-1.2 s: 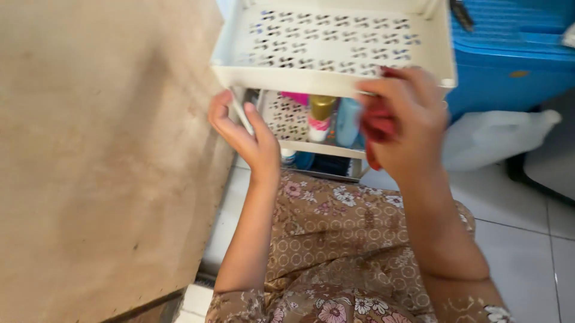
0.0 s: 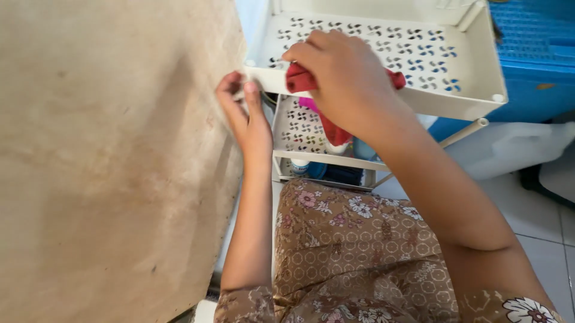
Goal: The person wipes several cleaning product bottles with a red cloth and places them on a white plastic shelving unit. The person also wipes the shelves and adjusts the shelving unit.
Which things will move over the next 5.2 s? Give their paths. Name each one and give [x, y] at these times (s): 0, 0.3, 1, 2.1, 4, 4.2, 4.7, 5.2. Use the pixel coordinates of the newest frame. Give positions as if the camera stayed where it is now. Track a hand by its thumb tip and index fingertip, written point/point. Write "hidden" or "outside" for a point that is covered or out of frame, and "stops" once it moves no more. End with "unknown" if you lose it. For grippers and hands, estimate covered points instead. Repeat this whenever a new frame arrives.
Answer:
red cloth: [325, 103] [537, 86] [471, 49] [527, 82] hidden outside [533, 26] [521, 138]
white perforated plastic shelf tray: [373, 56] [392, 50] [349, 63] [388, 49] [373, 58] [381, 64] [383, 50] [387, 52]
left hand: [251, 82]/[237, 72] [396, 76]/[396, 51] [463, 25]/[475, 22] outside outside outside/[309, 15] [314, 32]/[306, 36] [373, 79]/[339, 81]
right hand: [305, 79]/[291, 60] outside [446, 45]/[448, 28] [501, 37]/[500, 19] unknown

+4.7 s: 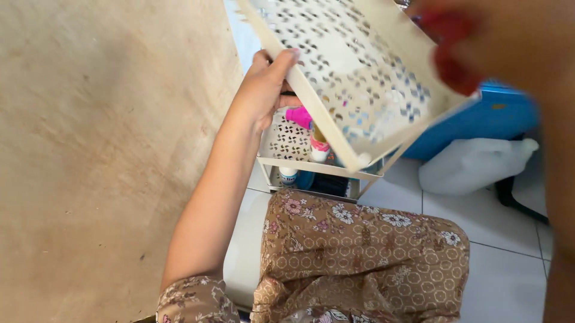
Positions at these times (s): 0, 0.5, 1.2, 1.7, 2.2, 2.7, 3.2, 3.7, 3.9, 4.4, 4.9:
red cloth: [451, 49] [467, 142] [504, 174] [457, 170] [457, 169] [469, 150] [396, 128] [395, 128] [390, 127] [400, 139] [410, 144]
white perforated plastic shelf tray: [350, 67] [348, 66] [348, 78] [346, 80] [345, 80] [346, 80] [344, 80] [348, 78] [347, 77] [347, 77] [354, 75]
left hand: [294, 51]/[290, 55] [343, 90]/[318, 93] [351, 97]/[325, 101] [348, 96]/[322, 100] [350, 95]/[323, 99] [347, 97]/[321, 101] [296, 128]/[283, 120] [244, 108]/[244, 94] [245, 105]/[244, 90] [238, 89]/[256, 91] [249, 83]/[253, 70]
right hand: [433, 47]/[413, 16] [460, 72]/[460, 66] [475, 117]/[460, 113] [460, 113]/[440, 120] [460, 117]/[447, 119] [445, 115]/[464, 99] [379, 114]/[391, 113] [378, 116]/[387, 112] [381, 119]/[383, 113] [388, 116]/[376, 108] [402, 113]/[385, 100]

